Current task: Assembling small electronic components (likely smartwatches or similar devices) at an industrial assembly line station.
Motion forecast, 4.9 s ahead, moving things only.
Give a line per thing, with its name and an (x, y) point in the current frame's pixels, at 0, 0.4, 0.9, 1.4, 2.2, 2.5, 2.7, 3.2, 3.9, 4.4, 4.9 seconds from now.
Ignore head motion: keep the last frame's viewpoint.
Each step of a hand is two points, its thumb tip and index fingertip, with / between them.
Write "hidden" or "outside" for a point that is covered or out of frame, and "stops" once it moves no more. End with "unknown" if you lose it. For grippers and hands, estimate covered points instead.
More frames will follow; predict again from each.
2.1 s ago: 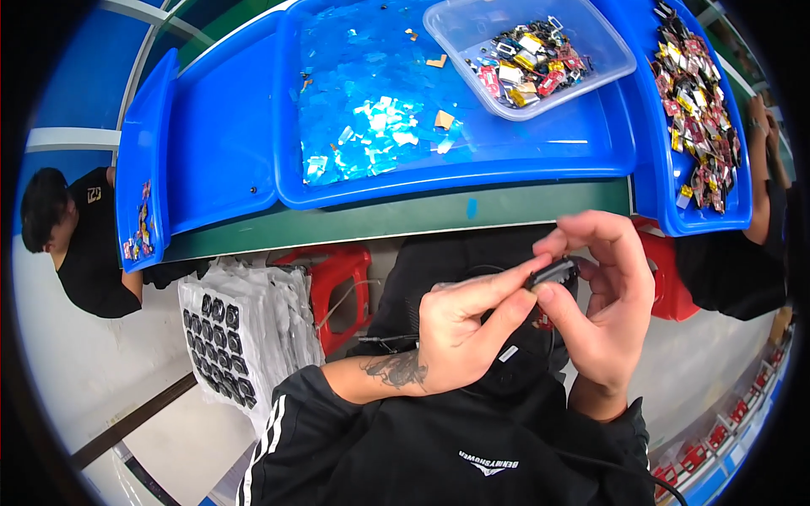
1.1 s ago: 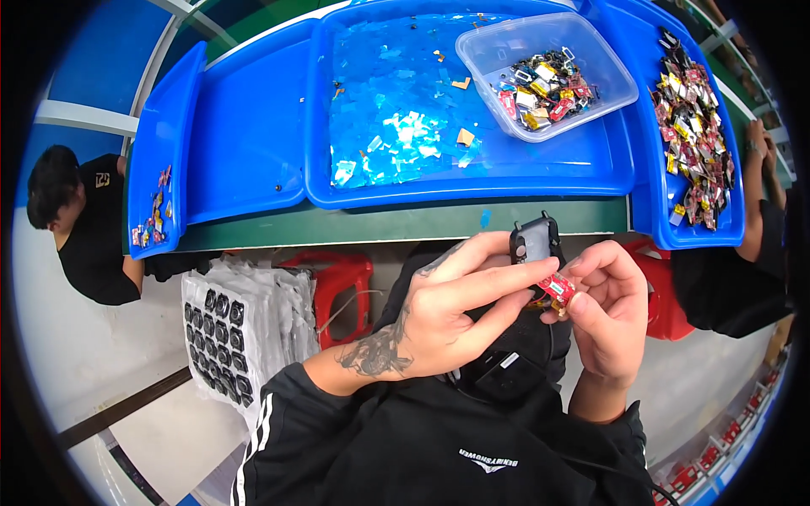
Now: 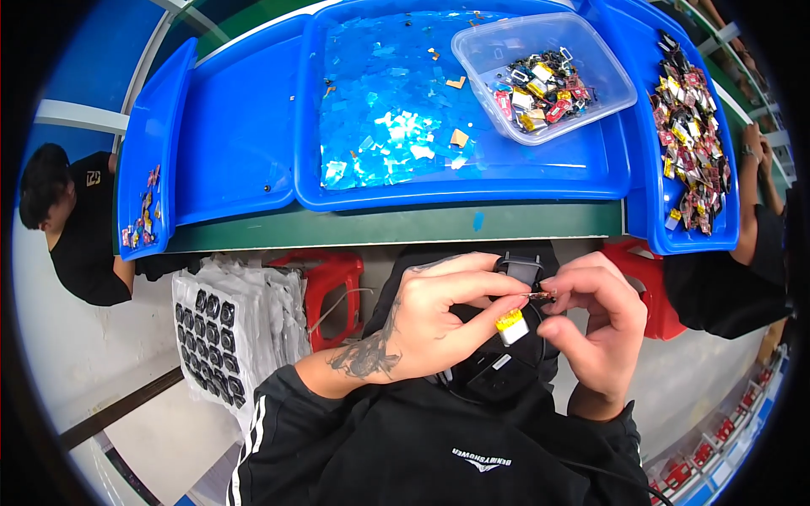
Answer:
black watch case with wired board and battery: (521, 272) (526, 261) (528, 265) (629, 177) outside outside stops
black watch case: hidden hidden hidden hidden hidden hidden hidden hidden hidden (667, 55) (547, 83)
red circuit board with battery: hidden hidden hidden hidden hidden hidden hidden hidden hidden (678, 93) (564, 125)
left hand: (507, 303)/(520, 287) (509, 306)/(529, 262) (511, 290)/(473, 195) (473, 305)/(489, 185) unknown
right hand: (542, 311)/(553, 284) (536, 292)/(548, 288) (524, 279)/(552, 266) (616, 169)/(632, 116) outside outside outside (680, 75)/(672, 63) (667, 80)/(673, 75) (692, 66)/(687, 59) (578, 95)/(570, 76)

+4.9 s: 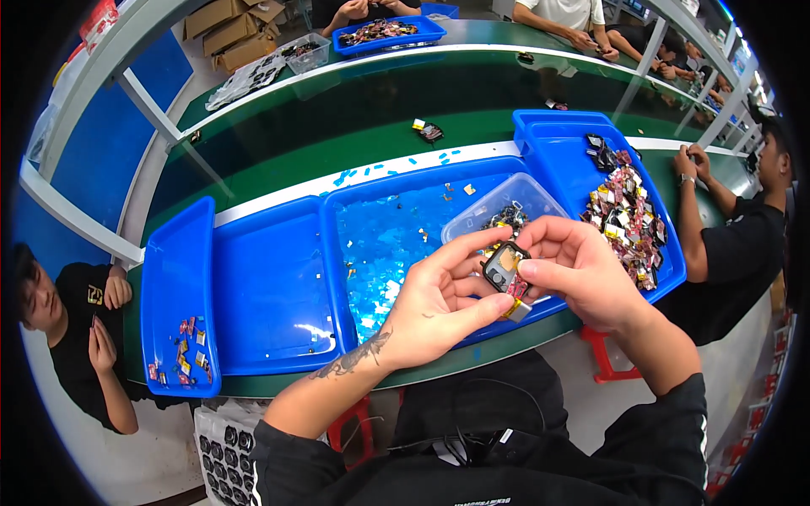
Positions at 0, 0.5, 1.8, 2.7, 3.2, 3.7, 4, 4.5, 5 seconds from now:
black watch case: (505, 266) (488, 287) (483, 274) (490, 294) (482, 285) (481, 294) (474, 286) (433, 237) (432, 220)
red circuit board with battery: (518, 291) (499, 269) (516, 266) (501, 271) (499, 292) (491, 285) (491, 279) hidden hidden
left hand: (510, 299)/(508, 235) (490, 307)/(487, 255) (493, 306)/(473, 243) (491, 307)/(488, 270) (492, 312)/(475, 255) (474, 314)/(472, 271) (477, 310)/(464, 268) (433, 244)/(428, 220) (431, 223)/(425, 202)
right hand: (524, 270)/(518, 252) (495, 288)/(490, 249) (534, 265)/(525, 235) (504, 275)/(507, 267) (506, 284)/(511, 273) (490, 323)/(492, 300) (487, 311)/(488, 298) outside unknown

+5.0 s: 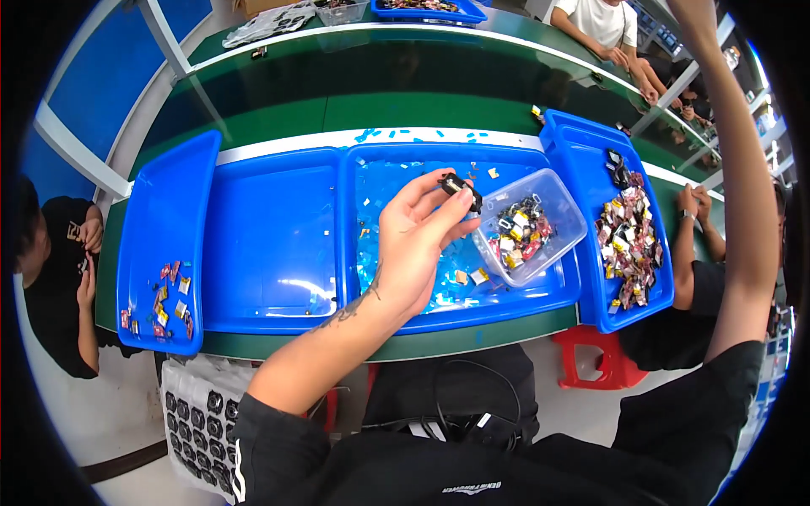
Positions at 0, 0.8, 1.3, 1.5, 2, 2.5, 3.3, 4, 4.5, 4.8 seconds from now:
black watch case: (461, 192) (412, 164) (450, 207) (458, 223) (488, 181) (455, 230) (469, 215) (308, 195) (322, 189) (322, 189)
red circuit board with battery: hidden (506, 237) (552, 230) (567, 222) (595, 166) hidden hidden hidden hidden hidden
red circuit board with battery: hidden hidden hidden hidden hidden hidden hidden (624, 239) (648, 234) (652, 238)
left hand: (463, 195)/(455, 174) (429, 172)/(419, 153) (454, 198)/(457, 176) (459, 207)/(469, 190) (493, 190)/(490, 175) (462, 225)/(455, 204) (477, 224)/(474, 198) (287, 193)/(301, 167) (288, 174)/(291, 145) (320, 175)/(318, 143)

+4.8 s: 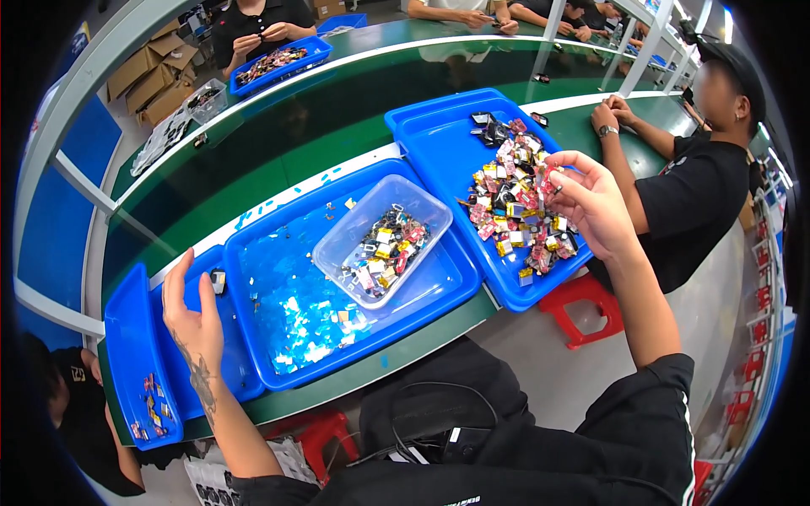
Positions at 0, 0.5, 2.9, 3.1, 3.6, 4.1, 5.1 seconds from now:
red circuit board with battery: (548, 183) (530, 203) (535, 205) (529, 213) (495, 244) outside hidden
left hand: (202, 277)/(193, 252) (507, 229)/(504, 204) (505, 246)/(489, 201) (508, 235)/(502, 193) (483, 247)/(485, 246) (457, 278)/(459, 253) (445, 286)/(455, 267)
right hand: (555, 175)/(548, 165) (537, 203)/(544, 170) (570, 193)/(556, 192) (562, 198)/(547, 198) (503, 239)/(494, 226) outside (525, 254)/(525, 229)

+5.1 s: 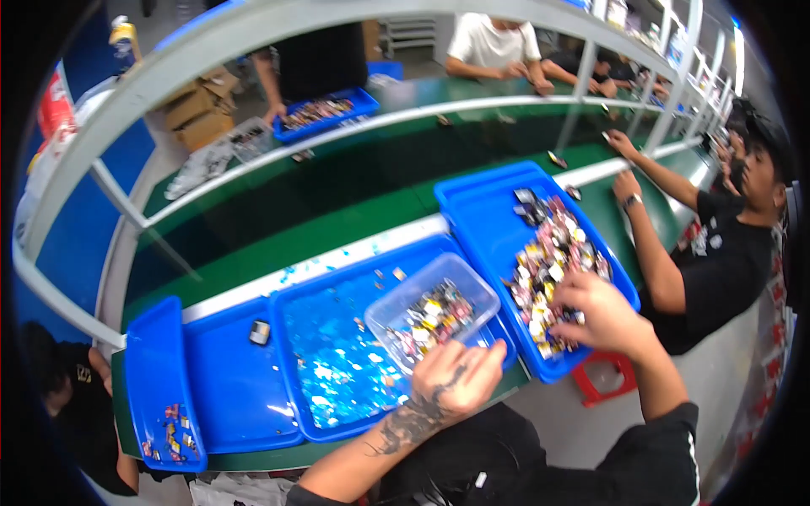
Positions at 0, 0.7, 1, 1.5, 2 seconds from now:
red circuit board with battery: hidden (572, 277) (560, 304) (608, 271) (552, 321)
left hand: (491, 360)/(503, 345) (485, 340)/(497, 331) (491, 358)/(502, 347) (490, 351)/(499, 337) (542, 340)/(536, 303)
right hand: (561, 330)/(563, 308) (573, 283)/(573, 282) (565, 314)/(566, 306) (613, 259)/(614, 261) (575, 314)/(558, 309)

